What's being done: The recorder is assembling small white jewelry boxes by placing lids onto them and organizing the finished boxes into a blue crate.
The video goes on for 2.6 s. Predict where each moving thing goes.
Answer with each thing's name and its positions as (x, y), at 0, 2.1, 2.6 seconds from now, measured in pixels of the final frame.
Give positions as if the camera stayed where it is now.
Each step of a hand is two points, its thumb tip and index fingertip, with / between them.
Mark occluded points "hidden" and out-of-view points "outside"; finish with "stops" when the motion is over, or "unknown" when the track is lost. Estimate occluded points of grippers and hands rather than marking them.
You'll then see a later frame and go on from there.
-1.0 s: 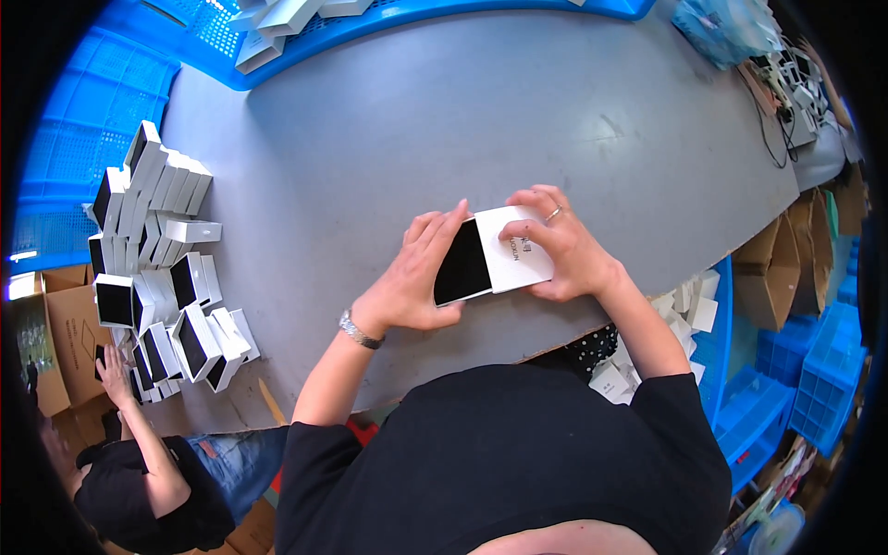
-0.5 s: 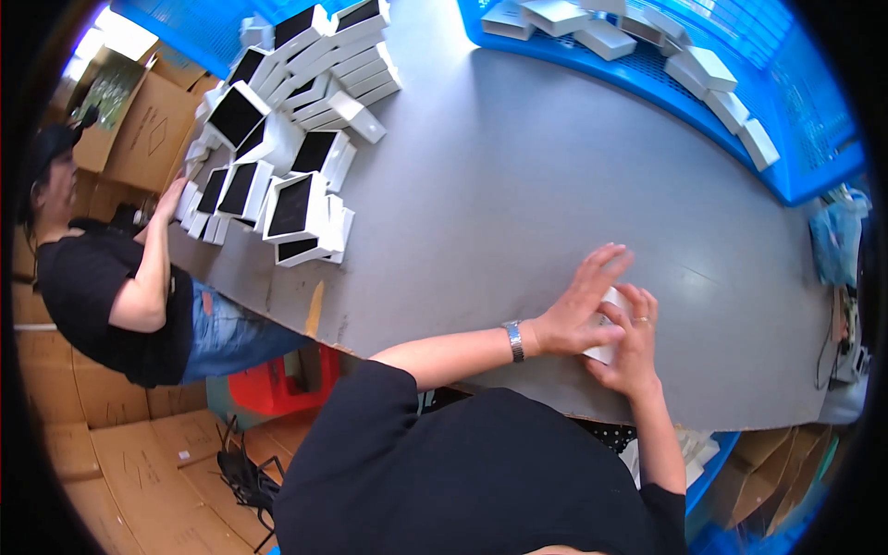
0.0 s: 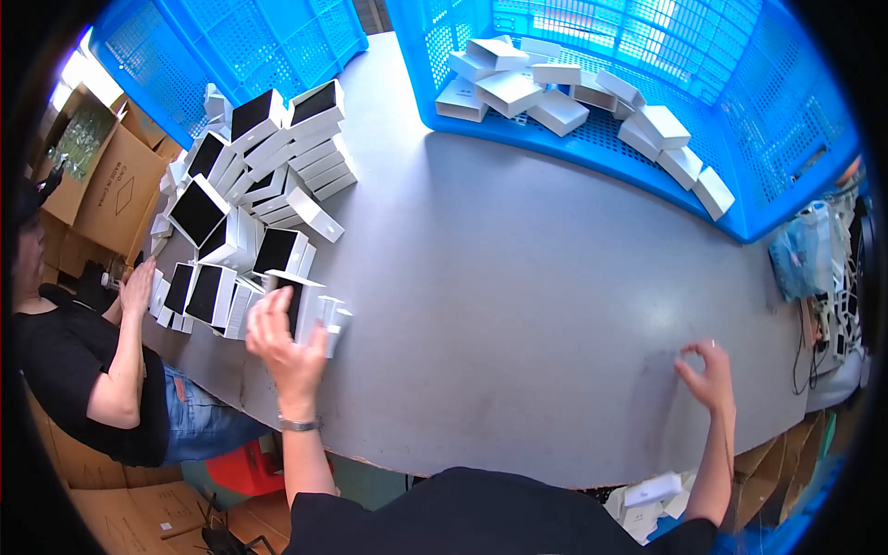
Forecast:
large blue plastic crate: (624, 97) (499, 111) (564, 141)
white box tray with black insert: (291, 308) (342, 310) (342, 310)
left hand: (312, 328)/(284, 292) (347, 121)/(319, 102) (331, 108)/(321, 113)

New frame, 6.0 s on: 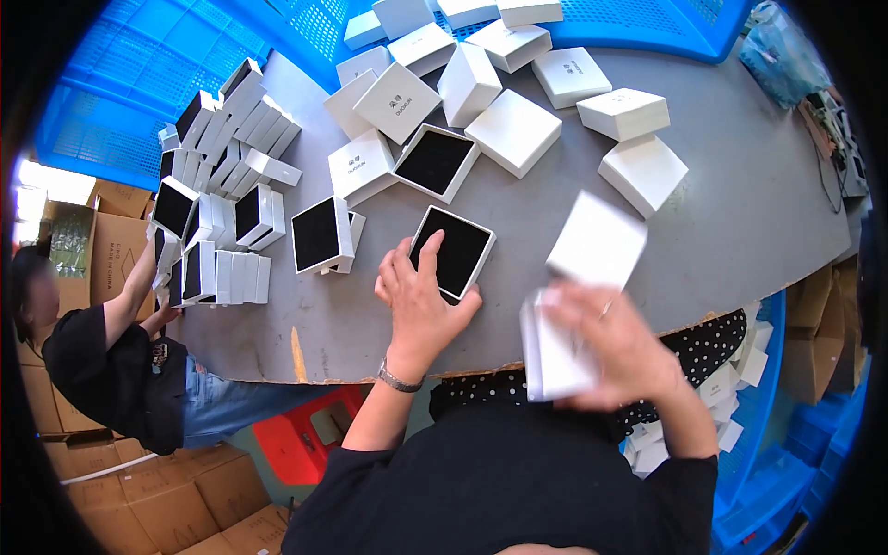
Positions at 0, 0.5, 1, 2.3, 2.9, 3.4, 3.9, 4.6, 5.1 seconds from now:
white box tray with black insert: (452, 253) (500, 293) (512, 314) hidden hidden hidden hidden hidden hidden
white box sleeve with logo: (558, 344) (566, 288) (566, 307) hidden hidden hidden hidden hidden hidden
white box tray with black insert: (436, 162) (436, 162) (436, 162) (423, 161) (513, 201) (538, 258) (548, 247) hidden hidden
white box sleeve with logo: (515, 132) (515, 132) (515, 132) (550, 194) (631, 227) (596, 277) (590, 274) hidden hidden
white box tray with black insert: (322, 233) (322, 233) (322, 233) (322, 233) (322, 233) (322, 233) (322, 233) (359, 220) (485, 250)
white box sleeve with logo: (597, 243) (673, 155) (673, 155) (673, 155) (673, 155) (673, 155) (673, 155) (673, 155) (667, 233)
left hand: (471, 291)/(435, 236) (486, 330)/(489, 258) (493, 344)/(520, 272) (450, 228)/(438, 177) (496, 246)/(507, 189) (514, 304)/(534, 244) (528, 302)/(500, 186) (385, 254)/(336, 212) (478, 300)/(473, 237)
right hand: (564, 396)/(550, 303) (569, 319)/(547, 249) (575, 331)/(540, 267) (553, 239)/(554, 178) (610, 274)/(613, 208) (601, 321)/(579, 271) (592, 318)/(569, 267) (692, 254)/(725, 199) (685, 231)/(688, 202)

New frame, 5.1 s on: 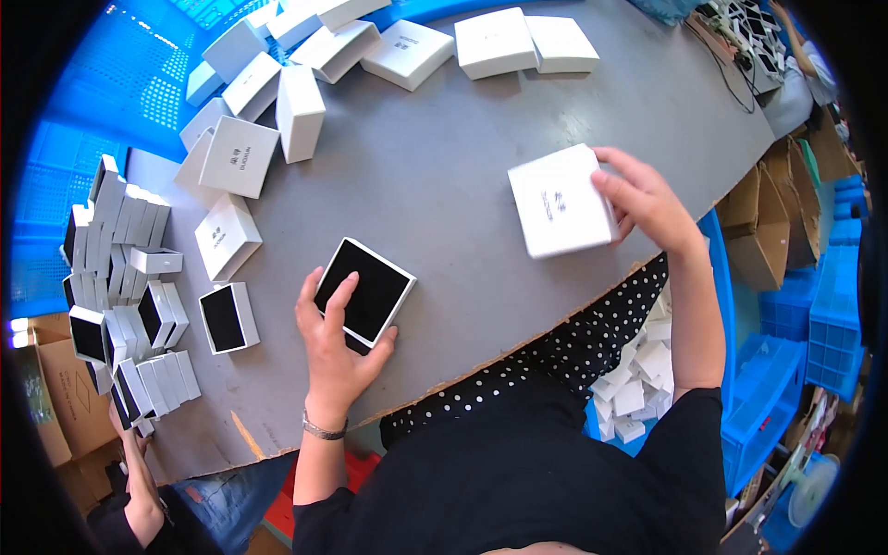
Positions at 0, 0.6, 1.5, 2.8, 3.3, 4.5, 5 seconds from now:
white box tray with black insert: (364, 291) (415, 264) hidden hidden hidden hidden hidden
white box sleeve with logo: (562, 201) (499, 249) (453, 283) hidden hidden hidden hidden
white box tray with black insert: (228, 318) (228, 318) (228, 318) (336, 280) (392, 272) (384, 276) (361, 287)
white box sleeve with logo: (494, 43) (494, 43) (494, 43) (468, 135) (460, 249) (454, 253) (437, 267)
left hand: (384, 332)/(352, 275) (413, 308)/(395, 237) (460, 301)/(397, 205) (368, 324)/(327, 256) (402, 315)/(380, 232) (403, 321)/(372, 233) (395, 313)/(333, 213)
right hand: (582, 194)/(580, 157) (509, 281)/(479, 209) (479, 310)/(439, 245) (524, 177)/(484, 139) (494, 286)/(451, 255) (486, 289)/(448, 263) (473, 305)/(437, 277)

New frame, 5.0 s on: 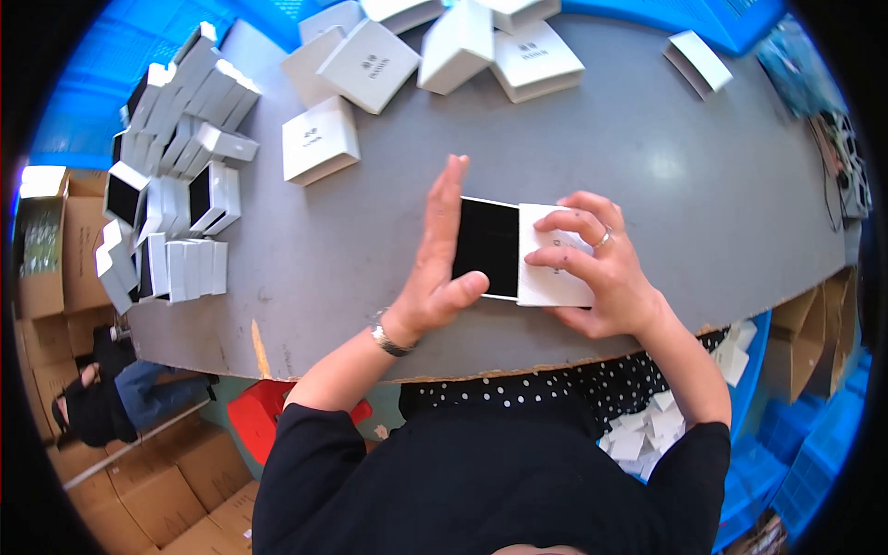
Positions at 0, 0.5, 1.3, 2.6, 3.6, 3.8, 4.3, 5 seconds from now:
white box sleeve with logo: (558, 255) (459, 280) hidden hidden hidden hidden hidden hidden
white box tray with black insert: hidden (187, 210) (261, 228) (431, 281) hidden hidden hidden hidden
white box sleeve with logo: (320, 140) (320, 140) (358, 153) (493, 266) hidden hidden hidden hidden
white box tray with black insert: hidden hidden (288, 245) (282, 248) (340, 266) (373, 271) (389, 275) (406, 258)
white box sleeve with logo: (455, 47) (455, 47) (455, 47) (455, 47) (471, 51) (472, 68) (520, 187) (524, 253)
left hand: (492, 285)/(453, 157) (504, 269)/(483, 180) (312, 252)/(271, 234) (438, 332)/(417, 249) (365, 290)/(327, 238) (382, 316)/(387, 251) (419, 317)/(411, 273) (420, 301)/(401, 244)
right hand: (555, 303)/(537, 263) (532, 309)/(491, 271) (424, 182)/(364, 154) (517, 291)/(470, 208) (497, 82)/(460, 54) (497, 105)/(462, 63) (533, 167)/(531, 126) (538, 296)/(489, 209)

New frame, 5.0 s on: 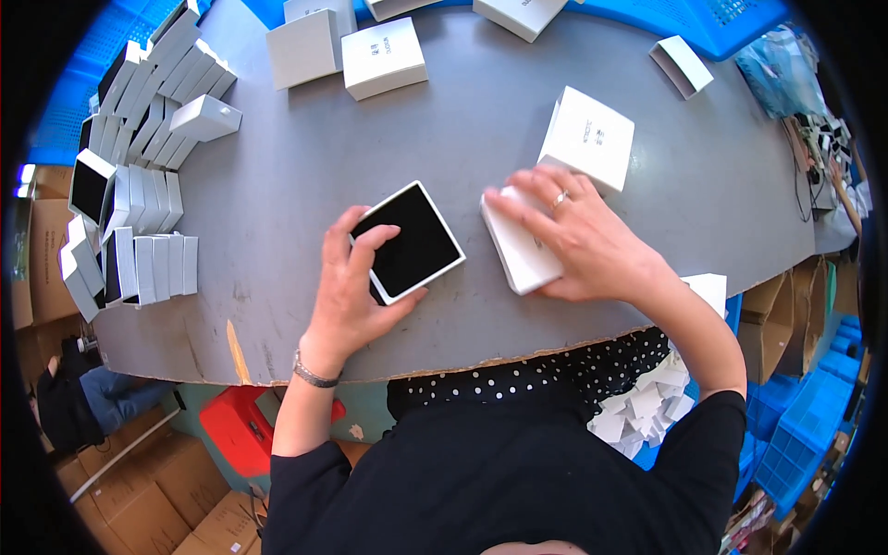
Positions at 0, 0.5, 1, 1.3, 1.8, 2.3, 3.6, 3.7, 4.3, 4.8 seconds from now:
white box tray with black insert: (408, 243) (443, 255) hidden hidden hidden hidden hidden hidden hidden hidden
white box sleeve with logo: (524, 239) (495, 243) (595, 253) hidden hidden hidden hidden hidden hidden hidden
white box tray with black insert: hidden hidden hidden hidden (256, 120) (294, 111) (470, 253) (472, 247) (483, 241) hidden
white box sleeve with logo: (588, 136) (588, 136) (588, 136) (588, 136) (540, 150) (570, 212) (549, 241) (546, 237) (563, 234) (543, 257)
white box tray with pull tab: hidden hidden hidden hidden (204, 199) (223, 217) stops
left hand: (413, 290)/(396, 230) (446, 298)/(428, 219) (344, 248)/(275, 196) (141, 268)/(130, 271) (269, 237)/(216, 208) (312, 118)/(284, 74) (454, 294)/(451, 202) (458, 293)/(454, 198) (485, 291)/(477, 191) (479, 253)/(450, 169)
right hand: (534, 282)/(491, 194) (502, 281)/(460, 197) (597, 297)/(588, 228) (685, 280)/(704, 246) (552, 193)/(532, 114) (582, 252)/(559, 174) (553, 274)/(519, 197) (549, 273)/(516, 192) (548, 279)/(528, 187) (544, 296)/(528, 211)

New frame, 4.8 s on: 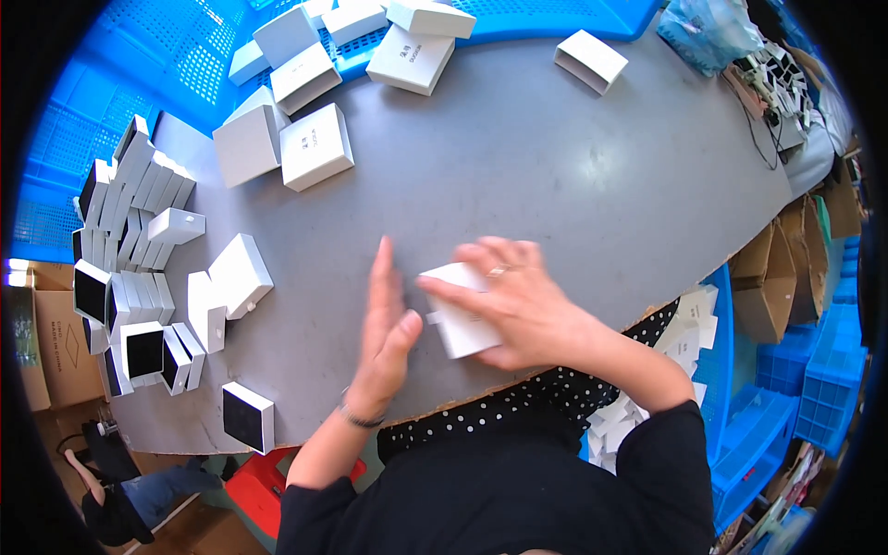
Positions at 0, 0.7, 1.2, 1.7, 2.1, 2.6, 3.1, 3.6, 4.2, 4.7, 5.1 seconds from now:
white box tray with black insert: (248, 418) (325, 340) (379, 294) (403, 261) (394, 258) (403, 278) (416, 275) (420, 276) (422, 281) hidden hidden
white box sleeve with logo: (591, 61) (554, 119) (547, 218) (502, 198) (475, 247) (477, 258) (485, 256) (489, 258) (484, 261) (426, 299) (657, 337)
left hand: (398, 320)/(370, 246) (370, 373)/(302, 313) (394, 336)/(349, 256) (408, 302)/(363, 222) (401, 298)/(357, 221) (413, 322)/(379, 238) (415, 317)/(390, 233) (432, 318)/(421, 238) (440, 315)/(395, 221) (412, 272)/(381, 198) (283, 282)/(233, 257)
right hand: (487, 338)/(444, 267) (570, 170)/(574, 119) (577, 185)/(569, 169) (508, 206)/(514, 135) (488, 284)/(455, 202) (497, 298)/(454, 224) (507, 295)/(460, 218) (506, 294)/(459, 221) (502, 294)/(454, 223) (457, 324)/(414, 249) (652, 339)/(654, 269)

